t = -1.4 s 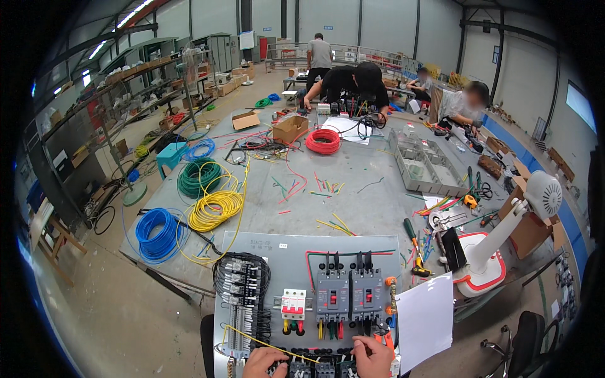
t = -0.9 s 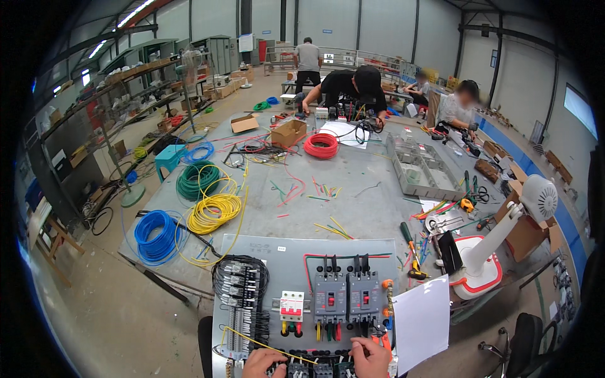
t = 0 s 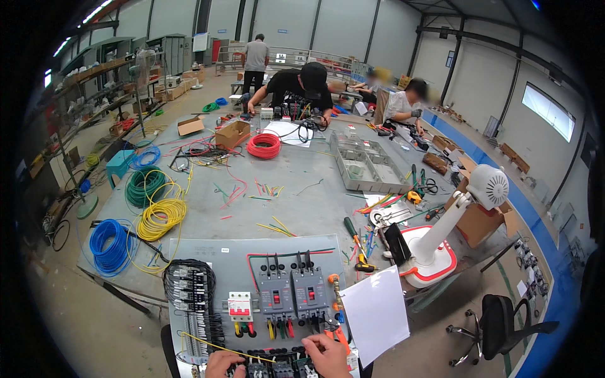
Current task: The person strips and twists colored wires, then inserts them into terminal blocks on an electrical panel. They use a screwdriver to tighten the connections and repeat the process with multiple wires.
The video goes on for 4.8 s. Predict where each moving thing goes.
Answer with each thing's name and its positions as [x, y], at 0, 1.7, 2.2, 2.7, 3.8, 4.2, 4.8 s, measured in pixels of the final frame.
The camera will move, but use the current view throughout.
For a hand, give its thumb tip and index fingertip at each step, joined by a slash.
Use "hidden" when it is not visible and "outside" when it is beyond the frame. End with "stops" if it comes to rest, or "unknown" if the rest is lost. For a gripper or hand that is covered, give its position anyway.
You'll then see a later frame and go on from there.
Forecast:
left hand: [242, 366]/[243, 361] [241, 368]/[243, 362] [242, 365]/[245, 360] [245, 368]/[246, 361] [243, 368]/[244, 361] [246, 368]/[246, 360] [180, 341]/[179, 337]
right hand: [304, 341]/[307, 340] [440, 164]/[459, 147] [403, 157]/[404, 138] unknown

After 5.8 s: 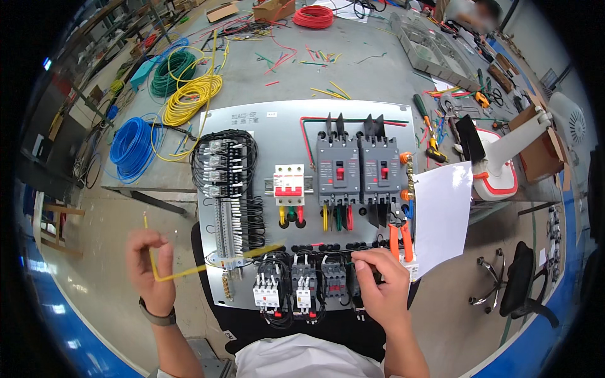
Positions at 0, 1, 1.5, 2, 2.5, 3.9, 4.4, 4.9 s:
bent yellow wire with ring terminal: [194, 270] [284, 331] [283, 273] [308, 288] hidden [305, 294] [319, 303] [340, 312]
left hand: [163, 246]/[159, 240] [236, 318]/[267, 335] [265, 270]/[291, 274] [288, 283]/[319, 280] [316, 310]/[331, 313] [286, 286]/[306, 289] [300, 297]/[323, 296] [318, 315]/[331, 317]
right hand: [359, 263]/[356, 255] [348, 331]/[340, 309] [346, 339]/[350, 330] [344, 372]/[342, 343] [394, 319]/[363, 327] [480, 184]/[460, 154] [355, 328]/[325, 317] [364, 296]/[333, 302]

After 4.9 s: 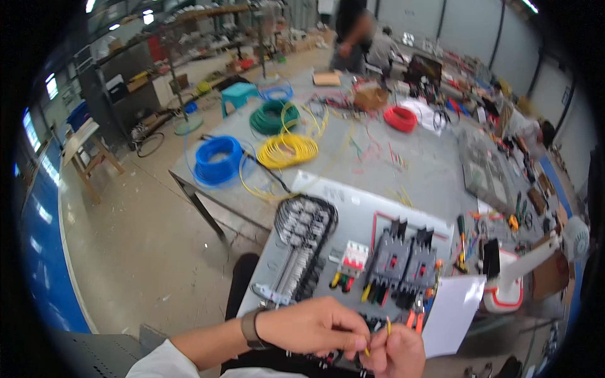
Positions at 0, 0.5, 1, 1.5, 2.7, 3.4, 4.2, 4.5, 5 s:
bent yellow wire with ring terminal: [367, 352] [370, 348] hidden hidden hidden [364, 330] [450, 340] [432, 329] [431, 322]
left hand: [361, 344]/[364, 350] [363, 339]/[360, 349] [365, 345]/[360, 353] [361, 353]/[355, 359] [365, 352]/[362, 356] [358, 334]/[364, 330] [345, 325]/[352, 312] [345, 331]/[349, 320] [360, 335]/[366, 327]
right hand: [395, 337]/[369, 341] [401, 332]/[386, 329] [395, 348]/[378, 348] [389, 342]/[369, 350] [393, 341]/[376, 347] [390, 341]/[370, 336] [488, 369]/[471, 366] [458, 348]/[442, 350] [450, 343]/[436, 343]

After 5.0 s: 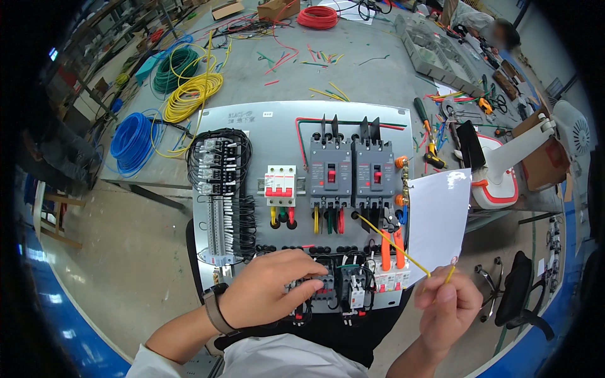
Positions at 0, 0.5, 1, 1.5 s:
bent yellow wire with ring terminal: [407, 255] [380, 257] [370, 230] [358, 228]
left hand: [317, 287]/[322, 274] [337, 289]/[341, 277] [367, 237]/[372, 240] [357, 235]/[350, 234]
right hand: [442, 287]/[424, 283] [396, 291]/[390, 283] [366, 243]/[372, 234] [430, 159]/[431, 149]

